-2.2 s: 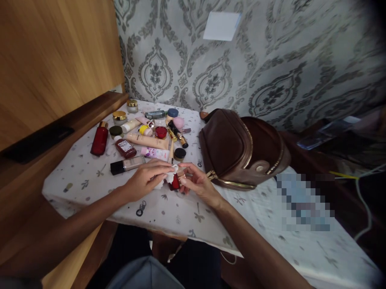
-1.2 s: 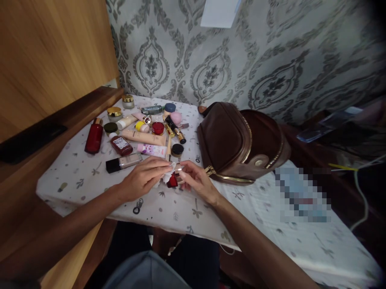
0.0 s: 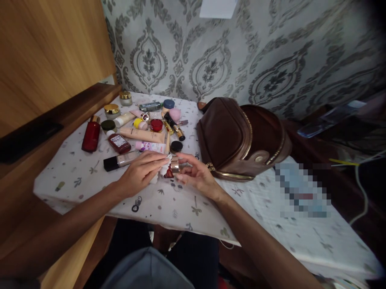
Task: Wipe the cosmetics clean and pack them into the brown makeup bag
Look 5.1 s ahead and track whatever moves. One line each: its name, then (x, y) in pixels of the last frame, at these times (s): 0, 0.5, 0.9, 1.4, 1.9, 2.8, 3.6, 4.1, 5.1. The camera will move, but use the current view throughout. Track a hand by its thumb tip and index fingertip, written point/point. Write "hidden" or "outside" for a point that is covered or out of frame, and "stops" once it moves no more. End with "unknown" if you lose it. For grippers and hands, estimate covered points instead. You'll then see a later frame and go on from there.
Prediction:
small red bottle with gold cap: (172, 169) (174, 171) (174, 170) (171, 169) (175, 170) (173, 168) (177, 168) (179, 165) (180, 163)
white wipe: (163, 169) (166, 170) (165, 170) (163, 168) (166, 170) (165, 168) (169, 168) (173, 170) (179, 171)
left hand: (161, 167)/(173, 161) (162, 169)/(176, 162) (162, 170)/(175, 163) (161, 166)/(173, 160) (162, 169)/(176, 162) (162, 167)/(175, 160) (164, 170)/(178, 164) (166, 174)/(182, 168) (171, 182)/(188, 175)
right hand: (176, 178)/(176, 155) (177, 171)/(175, 161) (175, 176)/(175, 158) (177, 177)/(175, 153) (179, 169)/(176, 159) (178, 176)/(176, 153) (181, 166)/(180, 157) (180, 167)/(179, 158) (188, 160)/(178, 160)

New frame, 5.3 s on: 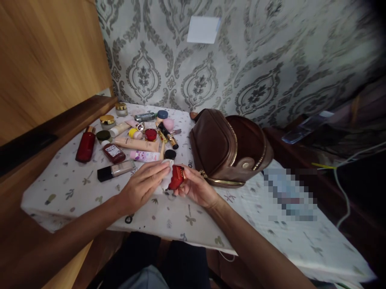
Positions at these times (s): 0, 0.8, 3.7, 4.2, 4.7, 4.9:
small red bottle with gold cap: (177, 177) (192, 177) hidden hidden hidden hidden
white wipe: (166, 175) (155, 169) (136, 138) (105, 133) (112, 142) (114, 143)
left hand: (159, 181)/(174, 170) (159, 156)/(157, 154) (135, 130)/(135, 130) (100, 121)/(102, 122) (109, 127)/(112, 127) (112, 130)/(116, 128)
right hand: (183, 169)/(171, 168) (203, 190)/(197, 159) (203, 127)/(196, 126) (169, 130)/(170, 125) unknown

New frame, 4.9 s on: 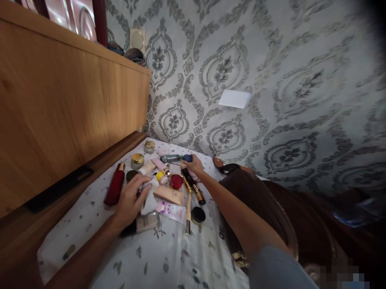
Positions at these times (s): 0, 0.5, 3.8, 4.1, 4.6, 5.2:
white wipe: (148, 201) (164, 200) (174, 242) (193, 239) (196, 241) (184, 239)
frosted jar with gold lid: (138, 161) (138, 161) (202, 262) (203, 255) (199, 260) (201, 246)
left hand: (149, 185)/(153, 183) (162, 202)/(166, 201) (190, 224)/(188, 219) (196, 245)/(203, 228) (200, 250)/(206, 233) (195, 248)/(189, 227)
right hand: (184, 161)/(191, 155) (176, 159)/(181, 153) (177, 259)/(191, 223) (183, 250)/(192, 225) (180, 254)/(188, 233) (186, 244)/(198, 227)

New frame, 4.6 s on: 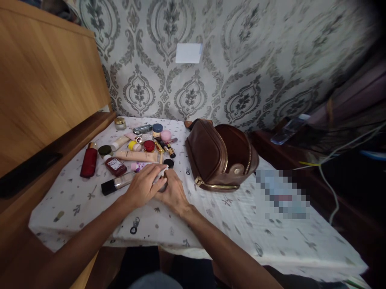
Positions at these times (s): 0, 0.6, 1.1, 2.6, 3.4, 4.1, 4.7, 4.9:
white wipe: (161, 174) (154, 178) (157, 179) (145, 172) (156, 180) (155, 179) (151, 179) (145, 173)
frosted jar with gold lid: (162, 183) (164, 175) (163, 182) (159, 176) (164, 172) (162, 176) (160, 173) (157, 171)
left hand: (164, 178)/(169, 167) (162, 180)/(158, 169) (161, 179)/(164, 172) (150, 169)/(149, 171) (164, 185)/(162, 162) (158, 181)/(166, 175) (162, 182)/(160, 159) (161, 183)/(157, 163)
right hand: (153, 188)/(158, 174) (158, 181)/(165, 168) (153, 189)/(159, 176) (158, 182)/(158, 167) (163, 175)/(164, 162) (166, 168)/(164, 172) (165, 169)/(162, 170) (163, 175)/(163, 164)

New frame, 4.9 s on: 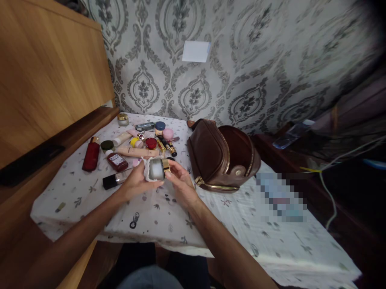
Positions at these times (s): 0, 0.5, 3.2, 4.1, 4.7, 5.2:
white wipe: (147, 169) (150, 174) (166, 182) (189, 230) (117, 104) (125, 113)
frosted jar with gold lid: (159, 169) (165, 164) hidden hidden hidden hidden
left hand: (163, 181)/(159, 161) (164, 177)/(161, 168) (176, 187)/(176, 186) (213, 259)/(206, 244) (125, 106)/(121, 107) (130, 115)/(125, 111)
right hand: (165, 172)/(165, 162) (162, 174)/(170, 157) (224, 121)/(218, 123) unknown

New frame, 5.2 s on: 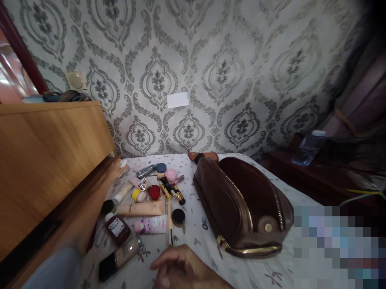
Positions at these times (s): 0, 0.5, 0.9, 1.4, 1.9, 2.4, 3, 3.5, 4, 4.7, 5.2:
white wipe: (124, 164) (157, 241) (181, 245) (161, 241) (169, 236) (179, 248) (166, 240) (168, 244) (176, 249) (159, 244) (157, 247)
frosted jar with gold lid: (124, 170) (169, 252) (174, 278) (166, 258) (183, 242) (184, 254) (178, 248) (178, 248) (183, 254) (173, 244) (174, 244)
left hand: (129, 166)/(124, 162) (170, 256)/(170, 225) (180, 267)/(191, 254) (164, 226)/(174, 215) (177, 245)/(176, 220) (181, 261)/(190, 246) (179, 269)/(169, 217) (183, 268)/(173, 215) (173, 258)/(184, 241) (181, 269)/(170, 223) (180, 272)/(176, 255)
right hand: (163, 288)/(151, 268) (173, 242)/(160, 229) (170, 280)/(163, 253) (169, 288)/(169, 244) (172, 256)/(180, 226) (173, 269)/(175, 243) (184, 264)/(175, 237) (183, 256)/(179, 236) (186, 247)/(179, 231) (179, 267)/(178, 227) (174, 258)/(176, 225)

